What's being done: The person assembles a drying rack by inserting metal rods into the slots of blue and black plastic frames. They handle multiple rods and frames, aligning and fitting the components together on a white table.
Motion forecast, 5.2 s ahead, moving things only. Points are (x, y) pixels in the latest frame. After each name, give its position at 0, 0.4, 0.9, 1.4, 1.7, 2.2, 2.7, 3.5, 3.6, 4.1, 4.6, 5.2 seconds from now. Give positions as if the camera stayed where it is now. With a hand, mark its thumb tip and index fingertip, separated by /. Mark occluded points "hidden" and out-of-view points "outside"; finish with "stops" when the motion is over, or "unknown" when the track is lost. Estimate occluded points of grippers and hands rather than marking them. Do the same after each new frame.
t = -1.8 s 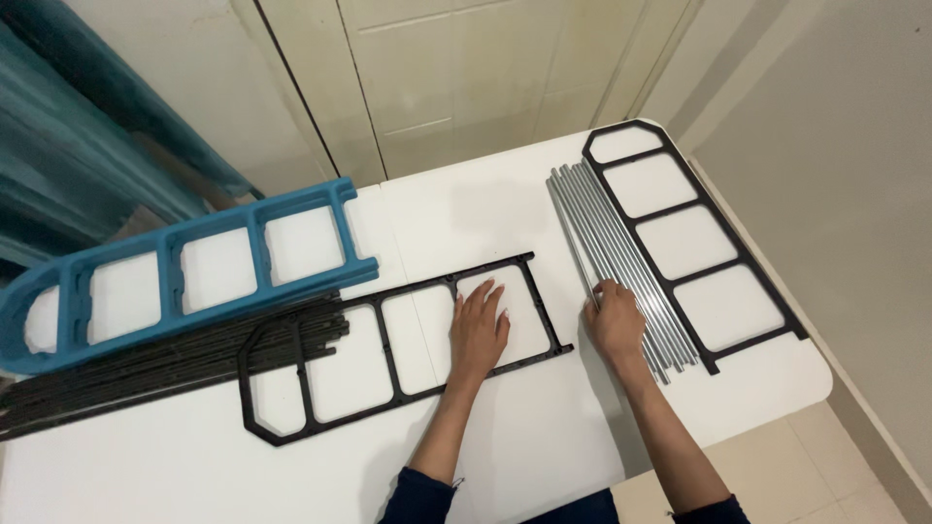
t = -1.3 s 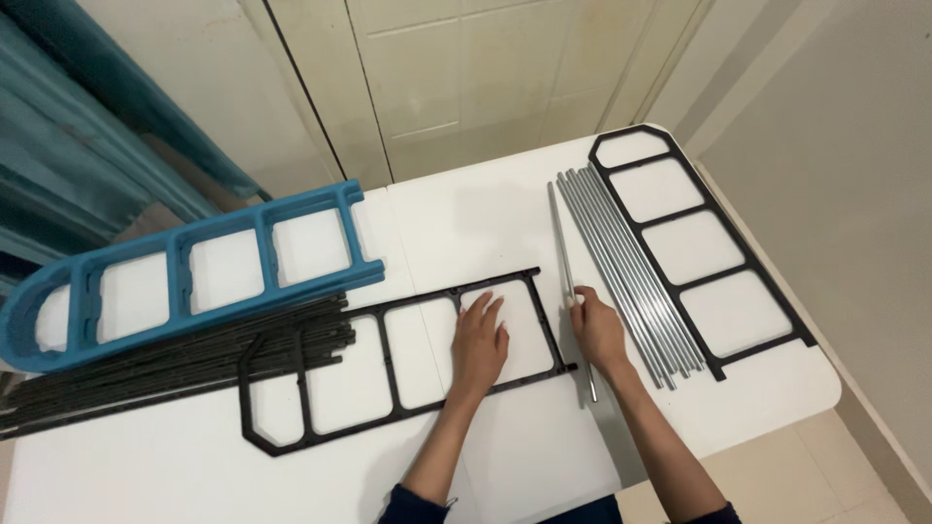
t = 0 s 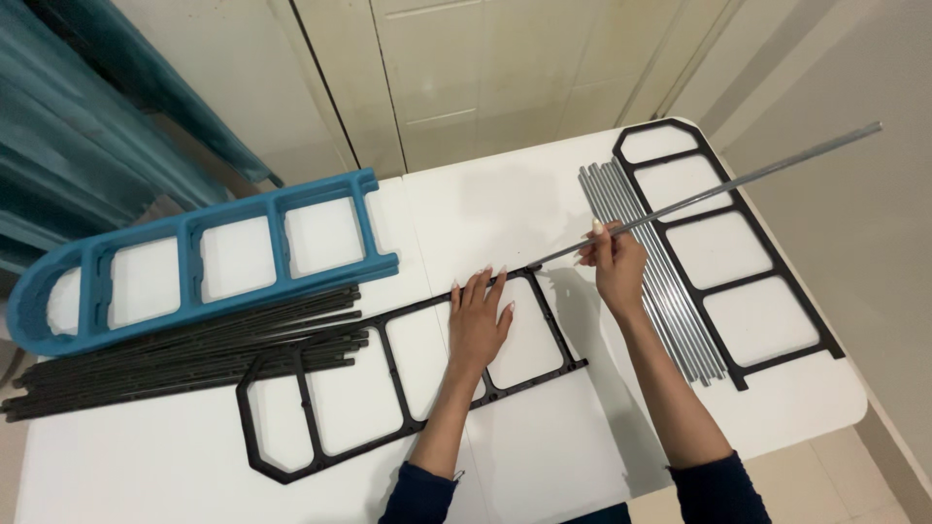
black plastic ladder frame: (402, 374) (402, 373) (402, 374) (401, 370) (401, 375) (403, 372) (404, 366) (424, 354) (432, 360) (439, 363) (435, 369) (432, 375)
silver metal rod: (705, 195) (663, 157) (604, 163) (581, 149) (574, 150) (581, 155) (587, 126) stops
left hand: (511, 304)/(502, 271) (511, 304)/(502, 271) (509, 304)/(501, 271) (507, 304)/(499, 272) (507, 305)/(499, 272) (499, 302)/(499, 274) (499, 294)/(500, 263) (517, 312)/(498, 281) (526, 311)/(506, 278) (570, 322)/(551, 287) (564, 320)/(546, 290) (559, 319)/(542, 290)
right hand: (597, 222)/(587, 241) (567, 217)/(570, 226) (537, 229)/(545, 236) (529, 228)/(540, 236) (527, 227)/(538, 235) (531, 226)/(535, 227) (550, 321)/(561, 288) (578, 327)/(576, 296) (596, 320)/(601, 291) (633, 316)/(636, 296) (637, 305)/(640, 287) (626, 304)/(636, 291)

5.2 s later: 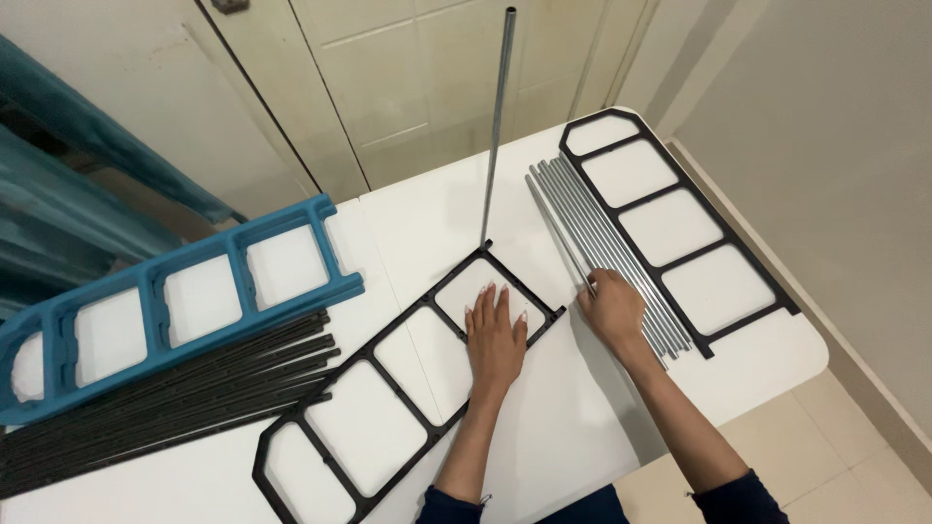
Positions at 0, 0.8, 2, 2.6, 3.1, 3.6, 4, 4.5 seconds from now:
silver metal rod: (585, 277) (606, 174) (617, 160) (562, 178) (565, 179) (553, 190) (547, 195) (573, 184)
left hand: (522, 315)/(503, 290) (482, 307)/(452, 275) stops
right hand: (586, 292)/(593, 279) (576, 242)/(577, 227) (540, 241)/(540, 240) (522, 253)/(524, 252) (524, 253)/(526, 255) (519, 257)/(522, 260) (516, 258)/(520, 256) (525, 255)/(528, 253)

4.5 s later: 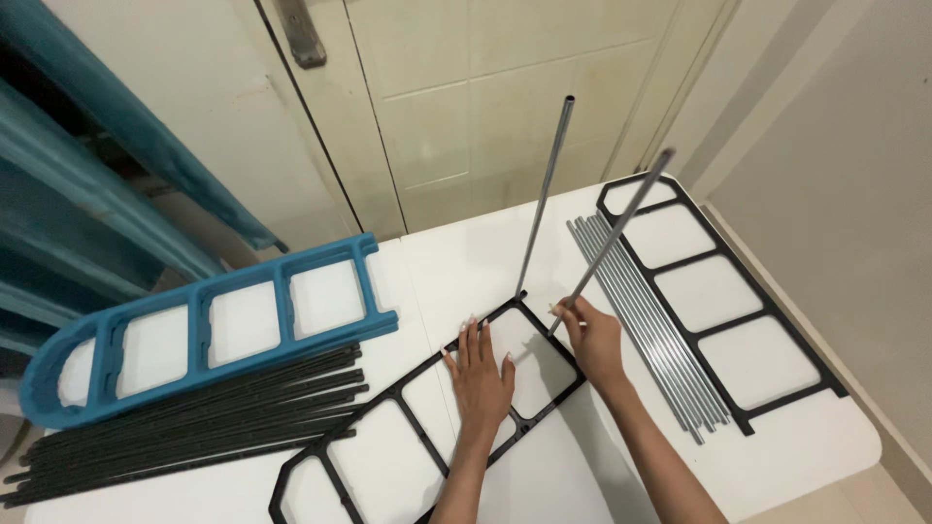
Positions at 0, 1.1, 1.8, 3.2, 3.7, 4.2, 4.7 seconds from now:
black plastic ladder frame: (425, 429) (424, 427) (422, 435) (412, 450) stops
silver metal rod: (610, 242) (601, 246) (592, 237) (535, 218) stops
silver metal rod: hidden hidden hidden (626, 322) (609, 329) (605, 297) (708, 244)
left hand: (507, 356)/(483, 324) (506, 356)/(483, 325) (497, 357)/(474, 329) (520, 382)/(513, 343) stops
right hand: (559, 307)/(562, 305) (555, 309)/(560, 307) (545, 305)/(544, 297) (633, 369)/(643, 339) (618, 356)/(626, 344) (589, 319)/(594, 314) (596, 305)/(604, 302)

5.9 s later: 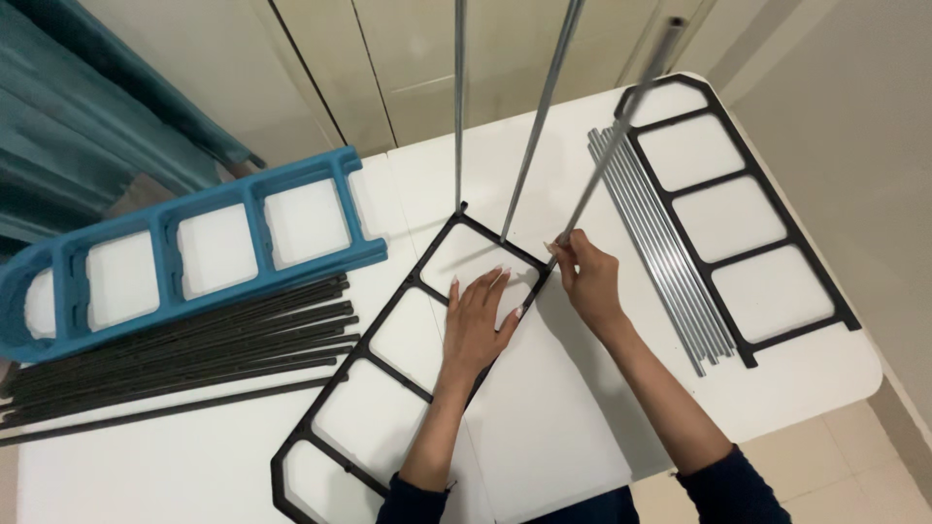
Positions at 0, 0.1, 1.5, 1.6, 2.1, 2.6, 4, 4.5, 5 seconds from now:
black plastic ladder frame: (405, 377) (405, 380) (448, 393) (450, 396) (438, 400) (418, 415) (191, 229) (300, 216) (212, 285)
silver metal rod: (615, 143) (607, 145) (637, 128) (637, 128) (637, 128) (664, 129) (556, 275) (550, 307) (535, 340)
left hand: (516, 308)/(504, 270) (514, 308)/(503, 272) (509, 294)/(483, 259) (508, 294)/(482, 260) (537, 323)/(504, 279) (527, 337)/(510, 327) (473, 308)/(460, 297) (479, 331)/(472, 328) (465, 354)/(457, 359)
right hand: (553, 243)/(565, 246) (551, 243)/(563, 247) (558, 274)/(586, 233) (555, 274)/(584, 232) (555, 275)/(579, 242) (566, 261)/(569, 260) (507, 280)/(503, 283) (586, 275)/(577, 276) (630, 268)/(656, 256)

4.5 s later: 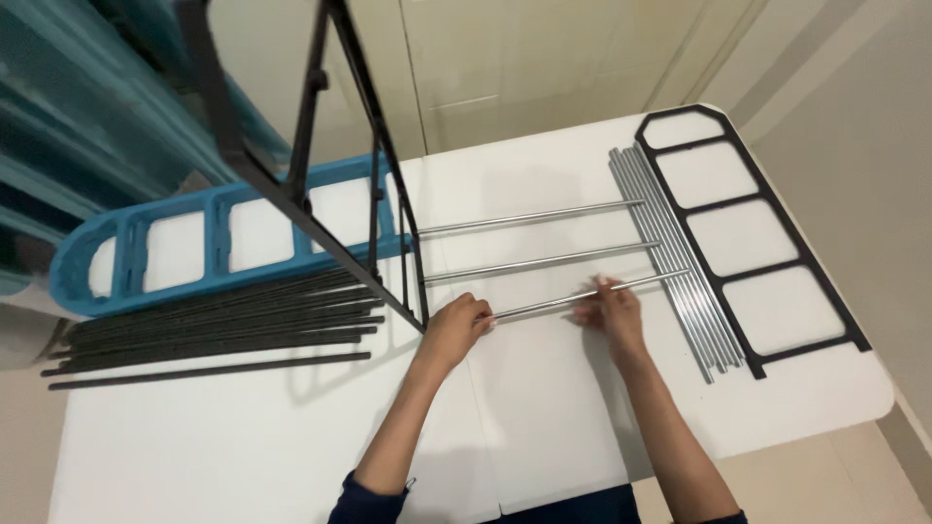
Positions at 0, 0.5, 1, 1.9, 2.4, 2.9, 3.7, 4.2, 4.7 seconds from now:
black plastic ladder frame: (342, 182) (268, 229) (276, 241) stops
silver metal rod: (561, 301) (545, 332) (514, 353) stops
black plastic ladder frame: (741, 233) (741, 233) (741, 233) (741, 233) (756, 243) (824, 187) (696, 69) (707, 68) (721, 77)
left hand: (492, 322)/(486, 320) (477, 343)/(470, 347) (478, 325)/(473, 300) (689, 306)/(698, 294) (738, 296)/(736, 282) (790, 283)/(792, 262) (536, 254)/(529, 224) (580, 223)/(570, 200) (587, 224)/(594, 212)
right hand: (600, 279)/(591, 281) (643, 275)/(670, 266) (606, 295)/(623, 282) (760, 328)/(768, 310) (773, 344)/(782, 338) (754, 331)/(775, 315) (686, 250)/(679, 247) (706, 252)/(678, 250) (708, 258)/(747, 241)

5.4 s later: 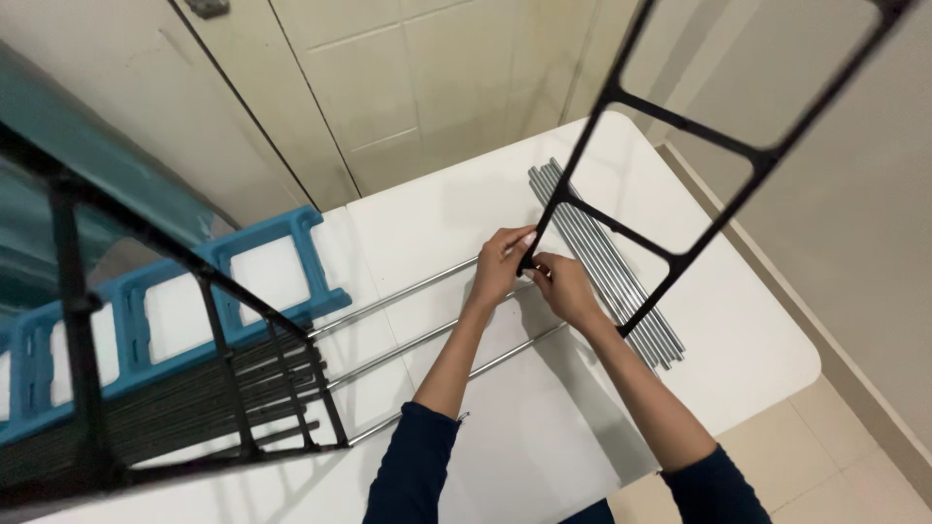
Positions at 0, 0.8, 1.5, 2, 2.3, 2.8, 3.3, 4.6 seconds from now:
silver metal rod: (419, 285) (427, 285) (422, 285) (421, 286) (421, 286) (421, 287) (421, 287) (406, 307)
black plastic ladder frame: (687, 134) (711, 183) (667, 195) (668, 192) (662, 199) (666, 198) (663, 202) (617, 193)
left hand: (527, 239)/(534, 230) (508, 258)/(508, 250) (503, 257)/(511, 249) (504, 256)/(510, 247) (502, 257)/(511, 247) (503, 259)/(511, 249) (503, 257)/(512, 247) (509, 276)/(503, 256)
right hand: (530, 272)/(531, 264) (550, 251)/(546, 237) (545, 254)/(543, 241) (544, 252)/(542, 241) (545, 252)/(542, 241) (546, 251)/(543, 243) (546, 256)/(543, 243) (550, 292)/(544, 263)

